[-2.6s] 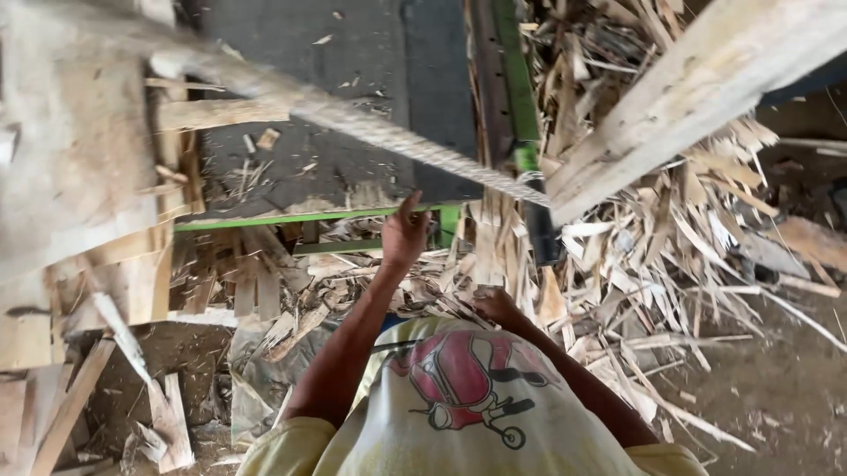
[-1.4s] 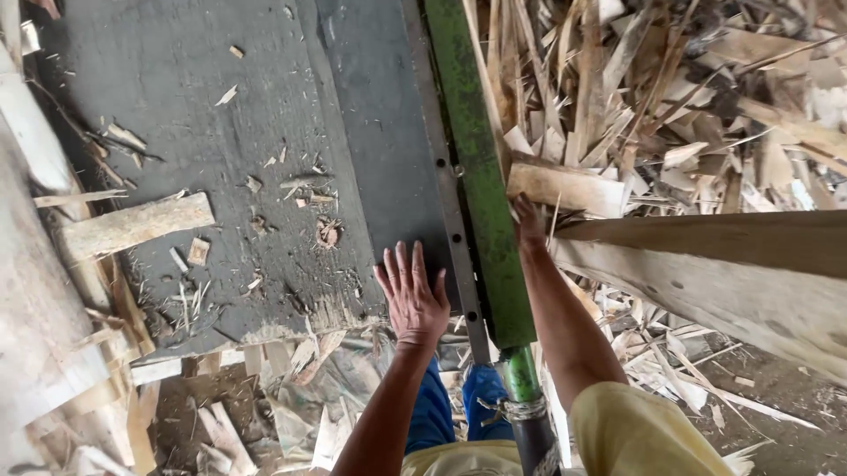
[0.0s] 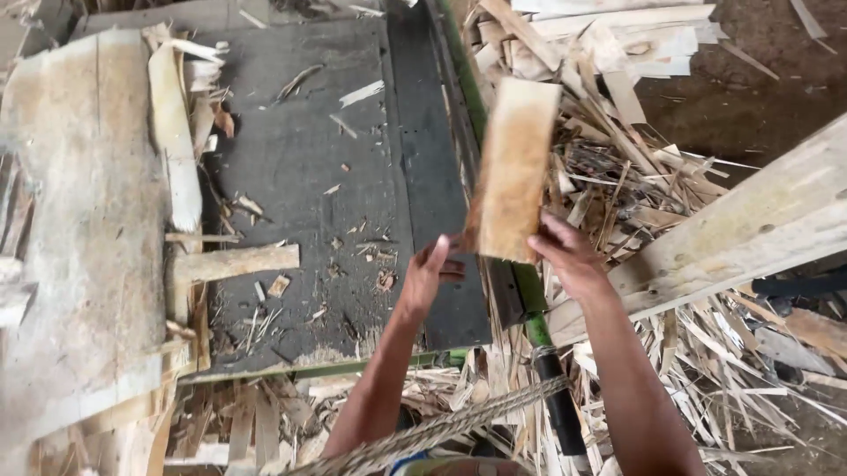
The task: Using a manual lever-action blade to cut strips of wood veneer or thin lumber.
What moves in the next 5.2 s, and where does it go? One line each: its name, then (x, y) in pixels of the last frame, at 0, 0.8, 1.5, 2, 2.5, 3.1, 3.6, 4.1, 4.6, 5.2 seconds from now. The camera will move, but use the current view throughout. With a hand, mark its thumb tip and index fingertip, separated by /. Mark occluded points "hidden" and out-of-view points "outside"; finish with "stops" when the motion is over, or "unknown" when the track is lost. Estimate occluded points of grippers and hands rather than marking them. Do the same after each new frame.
small rectangular veneer piece: (513, 169) (457, 241) (453, 232) (436, 243) (407, 259) (390, 261) (367, 243) (446, 250) (455, 241) (455, 240)
green lever blade with black handle: (474, 126) (494, 194) (481, 205) (482, 211) (488, 210) (494, 208) (500, 212) (496, 206) (478, 206) (475, 205)
left hand: (444, 244)/(452, 238) (452, 275)/(452, 279) (444, 269)/(446, 269) (437, 275)/(439, 277) (398, 298)/(399, 298) (425, 281)/(392, 279) (379, 277)/(375, 284) (430, 273)/(430, 248) (444, 262)/(447, 245) (447, 258)/(444, 240)
right hand: (530, 240)/(530, 210) (535, 391)/(554, 349) (531, 392)/(547, 353) (515, 389)/(534, 358) (515, 388)/(535, 364) (525, 390)/(544, 365) (531, 390)/(544, 359) (529, 388)/(539, 357) (520, 387)/(532, 359) (508, 383)/(521, 360)

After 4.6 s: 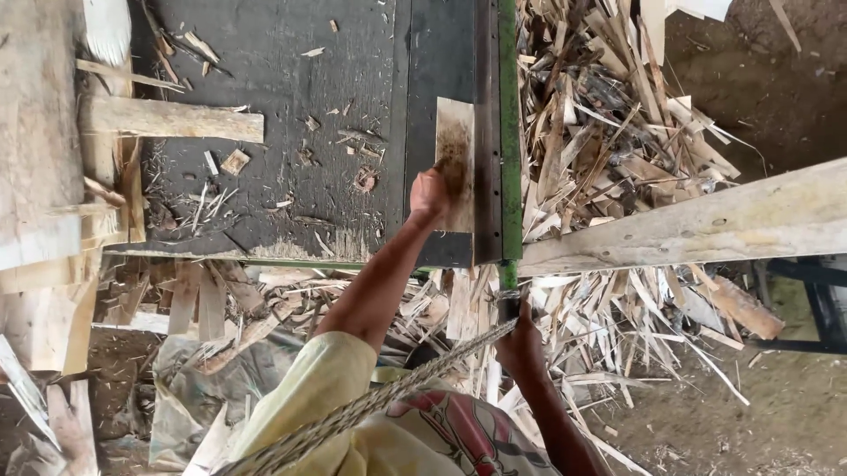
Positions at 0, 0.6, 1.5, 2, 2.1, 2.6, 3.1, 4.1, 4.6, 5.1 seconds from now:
small rectangular veneer piece: (455, 161) (456, 160) (369, 233) outside hidden hidden hidden hidden hidden hidden
large pale veneer sheet: (34, 112) (34, 112) (34, 112) (34, 112) (34, 112) (34, 112) outside outside outside outside
green lever blade with black handle: (500, 126) (492, 124) (522, 15) hidden hidden hidden hidden hidden (561, 22) (561, 22)
left hand: (439, 183)/(445, 165) (443, 179)/(444, 158) (355, 259)/(361, 249) outside outside (140, 253)/(75, 233) (95, 242)/(72, 251) (149, 292)/(170, 291) (81, 351)/(86, 352) (121, 341)/(144, 331)
right hand: (499, 327)/(516, 302) (481, 318)/(498, 297) (560, 276)/(551, 261) (386, 275)/(383, 265) (370, 269)/(368, 260) (286, 264)/(299, 248) (247, 292)/(257, 280) (206, 230)/(220, 220) (185, 256)/(232, 229) (188, 276)/(271, 242)

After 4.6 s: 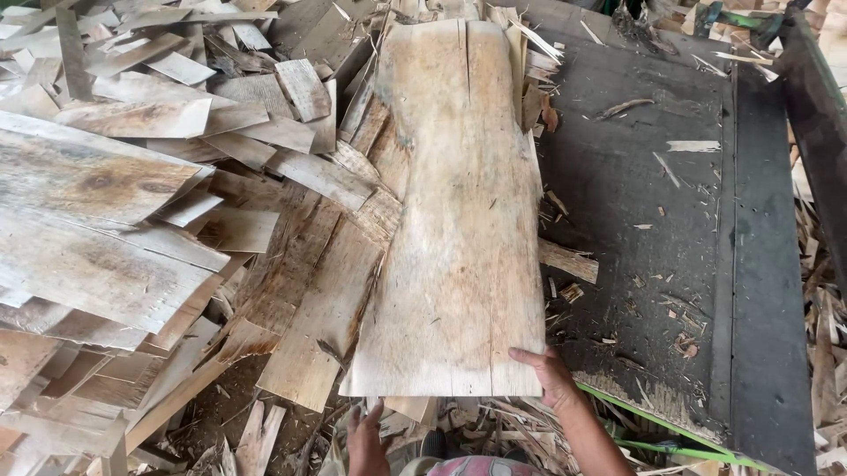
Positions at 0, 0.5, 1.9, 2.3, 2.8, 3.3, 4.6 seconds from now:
large pale veneer sheet: (461, 205) (473, 212) outside outside outside outside outside
green lever blade with black handle: (818, 132) (818, 132) (818, 132) (818, 132) (818, 132) (818, 132) outside
left hand: (382, 404)/(364, 405) (399, 407)/(404, 404) (611, 470)/(600, 459) outside outside outside outside
right hand: (511, 353)/(522, 342) (529, 373)/(568, 365) outside outside outside outside outside

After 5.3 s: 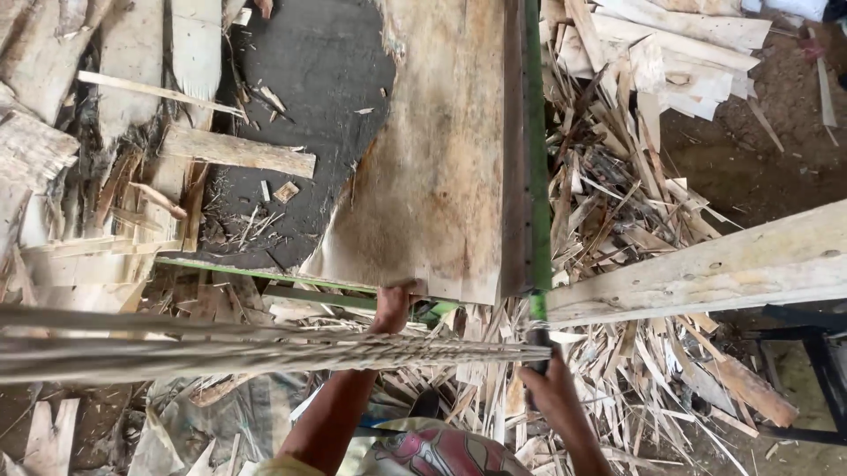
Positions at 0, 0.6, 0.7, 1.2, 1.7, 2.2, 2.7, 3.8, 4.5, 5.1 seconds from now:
large pale veneer sheet: (447, 119) (439, 118) (441, 125) (420, 129) (413, 129) (416, 145) (419, 158) (389, 138) (326, 135) (191, 274)
left hand: (414, 282)/(420, 280) (417, 278)/(415, 273) (415, 277)/(413, 274) (370, 305)/(380, 309) (329, 347)/(325, 336) (284, 320)/(276, 317) (320, 333)/(303, 339) (313, 284)/(320, 280) (227, 320)/(246, 297) outside
right hand: (520, 367)/(534, 346) (502, 358)/(517, 343) (494, 359)/(507, 346) (537, 355)/(536, 344) (450, 336)/(453, 336) (455, 310)/(464, 298) (449, 300)/(461, 280) (438, 324)/(464, 299) (379, 269)/(382, 249) (324, 208)/(315, 201)

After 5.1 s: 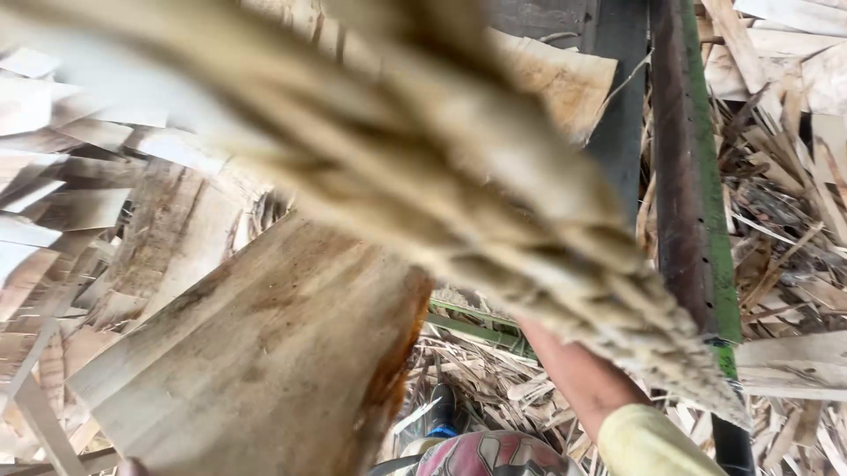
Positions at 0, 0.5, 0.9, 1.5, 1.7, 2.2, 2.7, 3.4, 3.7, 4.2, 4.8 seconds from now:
large pale veneer sheet: (337, 271) (343, 265) (388, 230) (363, 147) (422, 78) (523, 129) (547, 172) (544, 198) (554, 202) (568, 212) (579, 221)
green lever blade with black handle: (688, 178) (688, 178) (688, 178) (688, 178) (688, 178) (688, 178) (688, 178) (688, 178) (688, 178) (688, 178) (772, 178)
left hand: (272, 471)/(255, 452) (352, 294)/(376, 296) (306, 262)/(317, 258) (216, 75)/(163, 61) outside (426, 224)/(429, 233) (462, 260)/(454, 252) (472, 301)/(466, 287) (474, 337)/(467, 335) (473, 340)/(454, 315) (448, 326)/(437, 299)
right hand: (452, 223)/(445, 216) (385, 276)/(389, 274) (560, 246)/(565, 208) (527, 213)/(537, 218) (574, 163)/(576, 175) (646, 186)/(655, 186) (633, 331)/(670, 332) (635, 378)/(630, 375) (670, 427)/(676, 409) (669, 460)/(682, 440) (759, 437)/(748, 418)

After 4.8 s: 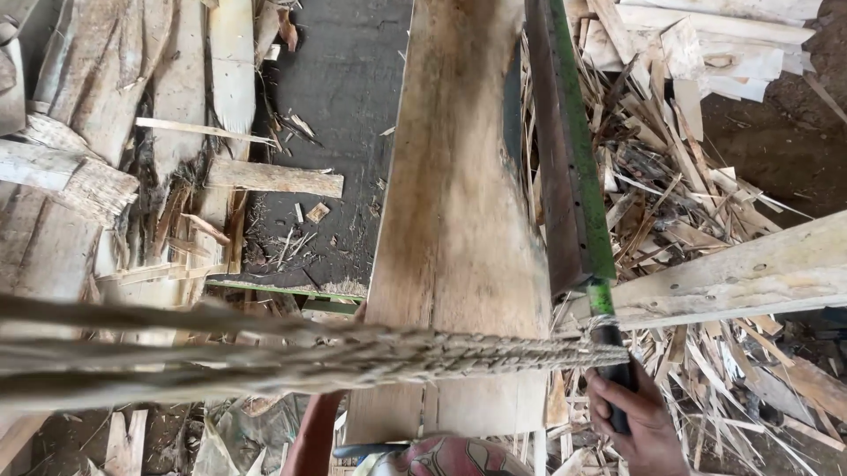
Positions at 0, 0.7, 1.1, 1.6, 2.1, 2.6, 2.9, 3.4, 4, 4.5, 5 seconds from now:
large pale veneer sheet: (463, 205) (475, 196) (473, 187) (472, 160) (475, 168) (473, 174) (473, 174) (464, 195) (464, 203) stops
green lever blade with black handle: (566, 152) (558, 160) (549, 164) (551, 162) (562, 171) (557, 185) (571, 184) (589, 184) (563, 207) stops
narrow veneer offcut strip: hidden hidden hidden hidden hidden hidden hidden (548, 307) (515, 325) (519, 329) (529, 316)
left hand: (348, 325)/(339, 299) (408, 313)/(392, 283) (411, 304)/(395, 272) (422, 251)/(410, 219) (431, 250)/(415, 222) (428, 247)/(408, 224) (433, 248)/(416, 219) (424, 266)/(407, 238) (491, 267)/(468, 240) (495, 266)/(471, 240) (496, 260)/(470, 233)
right hand: (595, 381)/(592, 365) (576, 386)/(591, 347) (555, 374)/(579, 347) (564, 373)/(582, 350) (582, 376)/(593, 353) (559, 378)/(575, 356) (579, 377)/(592, 354) (596, 373)/(601, 346) (521, 295)/(530, 296) (522, 279)/(534, 271) (552, 333)/(562, 332)

